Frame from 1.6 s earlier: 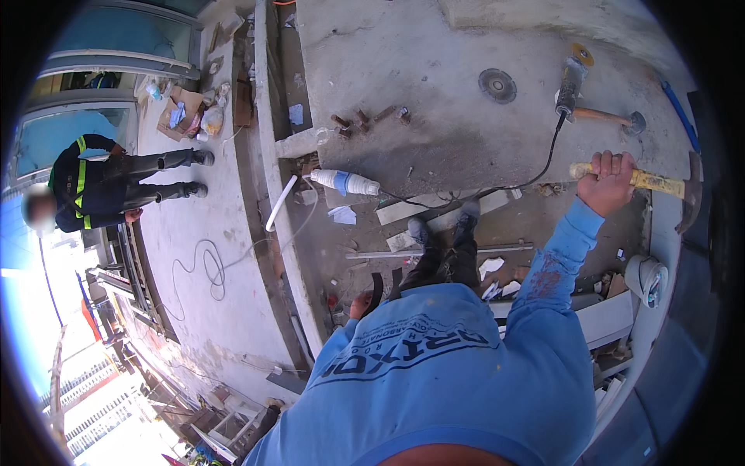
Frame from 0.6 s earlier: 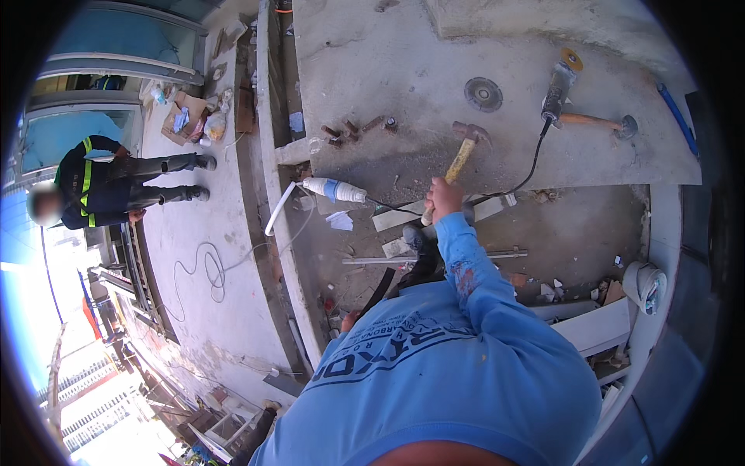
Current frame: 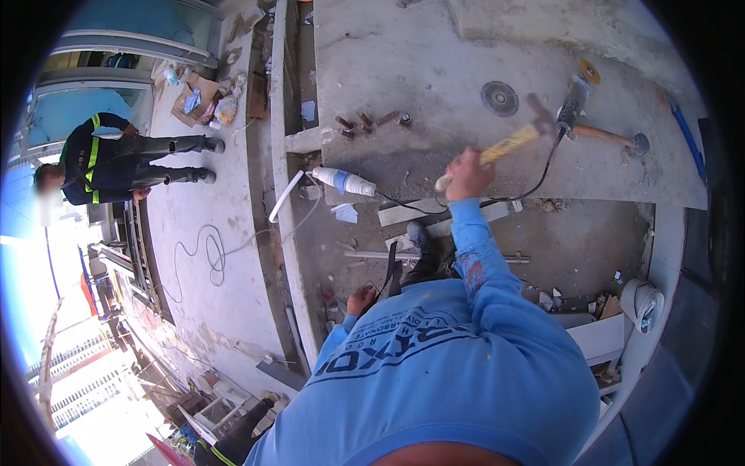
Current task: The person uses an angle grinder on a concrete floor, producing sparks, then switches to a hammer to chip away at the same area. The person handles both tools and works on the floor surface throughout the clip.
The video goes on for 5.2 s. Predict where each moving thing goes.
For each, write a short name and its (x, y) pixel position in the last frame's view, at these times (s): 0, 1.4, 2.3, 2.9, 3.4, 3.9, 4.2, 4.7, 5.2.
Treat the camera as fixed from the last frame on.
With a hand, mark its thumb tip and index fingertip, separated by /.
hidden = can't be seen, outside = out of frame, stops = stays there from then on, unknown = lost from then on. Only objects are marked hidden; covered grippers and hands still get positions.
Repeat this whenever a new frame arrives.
claw hammer with yellow handle: (506, 146) (453, 152) (541, 112) (485, 126) (453, 145) (504, 127) (481, 122) (435, 135) (436, 124)
left hand: (373, 293)/(370, 290) (376, 303)/(373, 299) (380, 299)/(377, 295) (378, 302)/(377, 299) (385, 300)/(383, 297) (383, 297)/(380, 295) (386, 300)/(382, 295) (384, 295)/(380, 294) (386, 287)/(384, 284)
right hand: (532, 146)/(532, 152) (431, 176)/(433, 179) (512, 127)/(515, 129) (468, 157)/(471, 160) (441, 173)/(444, 176) (466, 137)/(469, 139) (467, 154)/(472, 155) (425, 166)/(430, 165) (418, 157)/(424, 154)

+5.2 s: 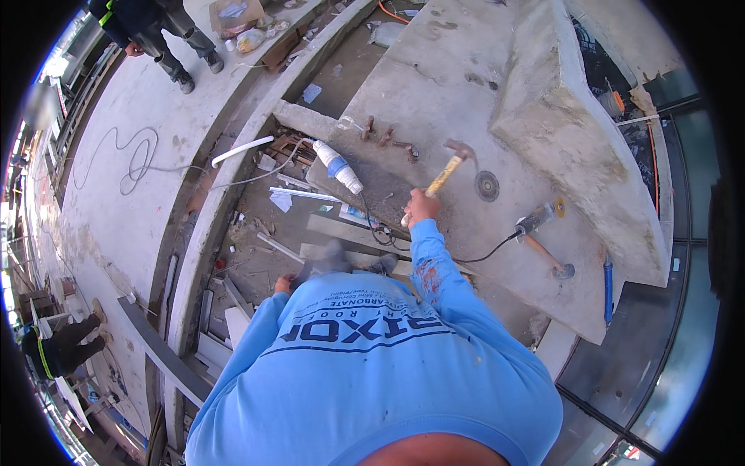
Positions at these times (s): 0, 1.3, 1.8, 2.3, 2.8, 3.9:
claw hammer with yellow handle: (442, 177) (537, 199) (482, 186) (398, 187) (482, 140) (413, 201)
left hand: (299, 280)/(297, 276) (299, 258)/(295, 259) (291, 272)/(288, 273) (299, 260)/(295, 261) (300, 290)/(296, 291) (289, 268)/(284, 268)
right hand: (412, 190)/(416, 191) (508, 186)/(503, 195) (462, 193)/(460, 204) (390, 204)/(394, 212) (465, 161)/(452, 171) (410, 209)/(404, 224)

